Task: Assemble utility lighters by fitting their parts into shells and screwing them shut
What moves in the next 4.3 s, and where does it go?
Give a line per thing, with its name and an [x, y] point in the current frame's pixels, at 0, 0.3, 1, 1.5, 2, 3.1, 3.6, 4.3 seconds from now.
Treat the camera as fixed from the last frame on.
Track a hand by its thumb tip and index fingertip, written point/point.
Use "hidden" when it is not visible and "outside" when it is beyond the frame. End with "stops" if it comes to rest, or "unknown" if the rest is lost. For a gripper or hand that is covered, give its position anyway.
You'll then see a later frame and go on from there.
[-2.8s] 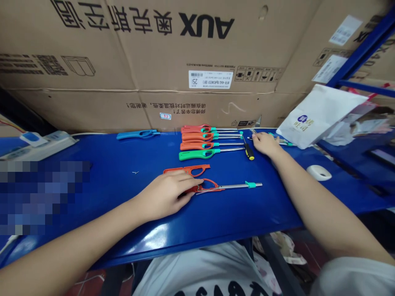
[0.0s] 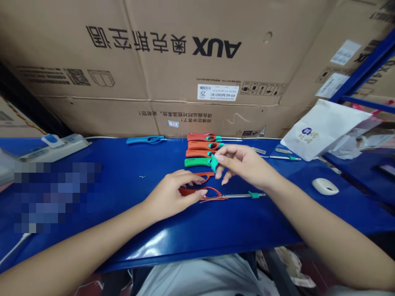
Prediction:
teal plastic trigger: [214, 163] [203, 180] [201, 186] [205, 186] [208, 193] [206, 194] [210, 195] [209, 194]
left hand: [204, 192]/[206, 183] [204, 186]/[200, 187] [201, 180]/[192, 195] [203, 194]/[200, 189] [195, 200]/[201, 193] [198, 202]/[208, 189] [199, 202]/[209, 193] [198, 201]/[210, 193]
right hand: [215, 158]/[216, 161] [203, 178]/[203, 179] [201, 195]/[207, 187] [212, 191]/[216, 194] [216, 196]/[219, 199] [215, 196]/[215, 202] [212, 194]/[217, 194] [230, 195]/[229, 195]

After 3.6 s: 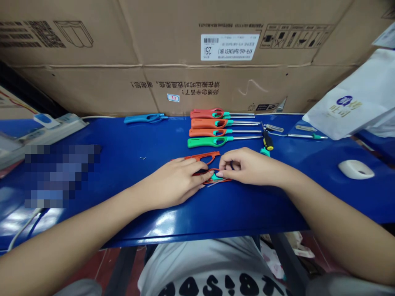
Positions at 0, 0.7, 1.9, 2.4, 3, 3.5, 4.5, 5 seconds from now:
clear gas tank: [275, 128] [275, 128] [275, 128] [275, 128] [275, 128] [275, 128] [213, 138] [189, 156]
left hand: [203, 185]/[214, 175] [203, 184]/[215, 175] [204, 184]/[217, 177] [204, 184]/[217, 177] [201, 184]/[211, 174] [185, 149]/[187, 147] [207, 160]/[210, 151] [206, 163]/[199, 165]
right hand: [218, 176]/[223, 177] [238, 178]/[237, 178] [242, 178]/[246, 184] [227, 182]/[239, 178] [225, 165]/[227, 165] [240, 143]/[240, 140] [219, 147]/[221, 146] [215, 190]/[211, 185]

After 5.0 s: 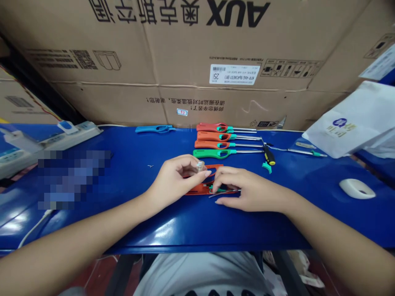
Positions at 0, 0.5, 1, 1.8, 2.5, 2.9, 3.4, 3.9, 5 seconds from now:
clear gas tank: [196, 167] [202, 180] [204, 184] [202, 179] [197, 182] [198, 181] [197, 181] [198, 183] [200, 183]
left hand: [212, 174]/[204, 175] [209, 181]/[208, 183] [211, 189]/[215, 191] [206, 180]/[210, 184] [208, 186]/[207, 185] [209, 186]/[208, 184] [209, 186]/[208, 184] [210, 188]/[209, 186] [212, 189]/[212, 187]
right hand: [218, 201]/[215, 195] [213, 183]/[217, 186] [215, 186]/[216, 188] [221, 198]/[218, 195] [214, 188]/[215, 189] [212, 188]/[216, 186] [213, 188]/[216, 188] [212, 186]/[214, 187] [214, 186]/[219, 189]

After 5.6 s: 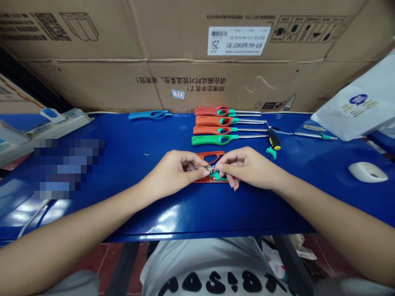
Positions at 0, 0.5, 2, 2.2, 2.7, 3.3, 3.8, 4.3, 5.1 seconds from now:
left hand: [212, 174]/[210, 171] [213, 175]/[212, 171] [214, 172]/[212, 168] [215, 173]/[213, 168] [214, 172]/[212, 167] [215, 174]/[214, 169] [213, 171]/[213, 167] [204, 175]/[206, 172] [197, 175]/[200, 175]
right hand: [213, 168]/[218, 175] [213, 168]/[215, 174] [212, 166]/[220, 175] [213, 163]/[220, 176] [216, 166]/[218, 171] [214, 170]/[217, 172] [213, 166]/[218, 173] [217, 180]/[209, 166] [220, 181]/[209, 171]

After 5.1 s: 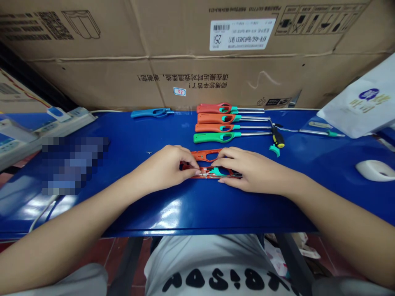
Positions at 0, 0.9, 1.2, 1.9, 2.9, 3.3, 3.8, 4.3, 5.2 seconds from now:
orange shell cover: [202, 155] [202, 155] [202, 155] [205, 156] [211, 166] [213, 166] [211, 167] [208, 165] [208, 165]
left hand: [200, 172]/[202, 173] [204, 175]/[205, 170] [205, 179]/[211, 178] [200, 160]/[205, 156] [207, 175]/[208, 162] [205, 176]/[208, 163] [202, 176]/[208, 164] [196, 173]/[203, 163] [198, 172]/[200, 167]
right hand: [222, 179]/[211, 169] [231, 172]/[228, 174] [235, 174]/[233, 178] [226, 159]/[224, 160] [237, 179]/[239, 171] [236, 177]/[242, 175] [226, 175]/[217, 160] [220, 174]/[213, 162] [225, 172]/[214, 167]

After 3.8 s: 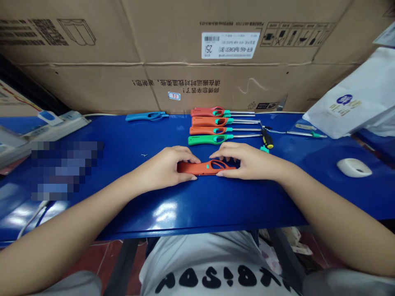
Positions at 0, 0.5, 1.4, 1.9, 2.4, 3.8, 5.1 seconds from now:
orange lighter body with metal nozzle: [208, 173] [205, 171] [204, 169] [205, 163] [205, 159] [207, 163] [203, 165]
orange shell cover: [204, 168] [201, 166] [201, 166] [201, 161] [201, 157] [203, 162] [199, 163]
teal plastic trigger: hidden hidden hidden hidden [214, 155] hidden [204, 166]
left hand: [196, 177]/[202, 165] [190, 174]/[197, 164] [193, 173]/[194, 168] [196, 168]/[192, 165] [200, 149]/[193, 166] [196, 168]/[194, 168] [200, 172]/[188, 178]
right hand: [219, 175]/[210, 161] [213, 174]/[207, 163] [218, 173]/[208, 168] [219, 167]/[217, 164] [219, 170]/[212, 151] [221, 168]/[221, 163] [219, 166]/[218, 165]

